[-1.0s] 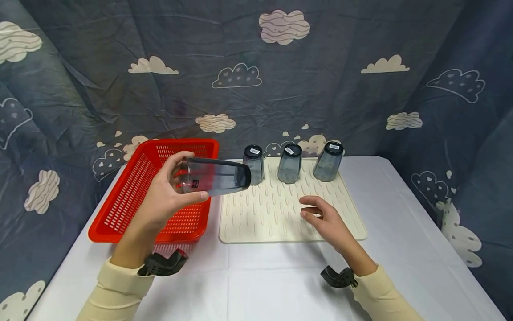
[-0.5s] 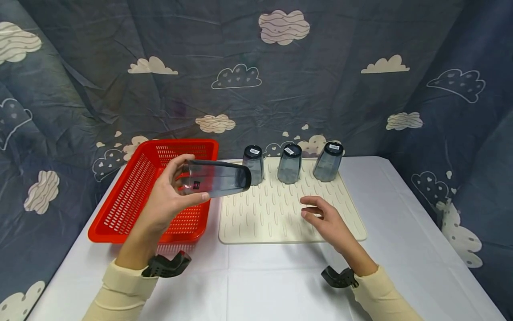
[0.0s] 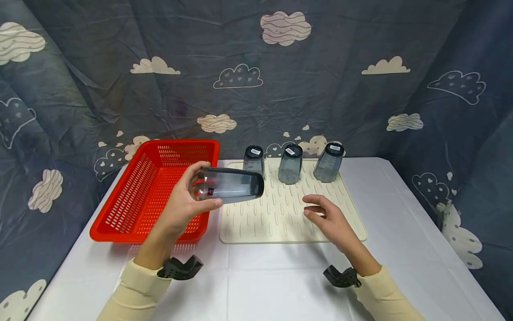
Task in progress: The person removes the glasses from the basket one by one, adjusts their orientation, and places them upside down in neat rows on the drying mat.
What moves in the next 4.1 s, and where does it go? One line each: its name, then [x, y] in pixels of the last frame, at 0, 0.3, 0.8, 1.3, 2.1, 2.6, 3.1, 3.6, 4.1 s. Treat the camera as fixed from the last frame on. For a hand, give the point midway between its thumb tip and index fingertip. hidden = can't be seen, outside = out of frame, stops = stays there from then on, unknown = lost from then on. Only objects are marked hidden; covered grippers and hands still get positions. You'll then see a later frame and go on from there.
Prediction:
smoky gray drinking glass: [228, 185] [237, 187] [257, 195] [272, 202] [275, 205] [279, 203] [279, 204] [286, 200] [317, 184]
left hand: [225, 181] [233, 184] [252, 192] [266, 198] [267, 201] [270, 198] [271, 199] [272, 198] [266, 204]
right hand: [310, 204] [312, 204] [315, 203] [316, 203] [312, 196] [300, 200] [300, 200] [309, 195] [339, 180]

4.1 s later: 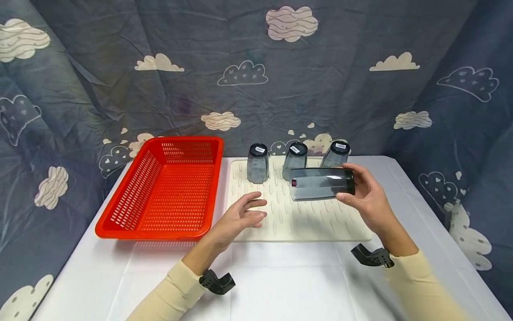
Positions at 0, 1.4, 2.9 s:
smoky gray drinking glass: [322, 184] [341, 183] [336, 184]
left hand: [270, 203] [268, 215] [274, 223]
right hand: [345, 179] [353, 168] [345, 170]

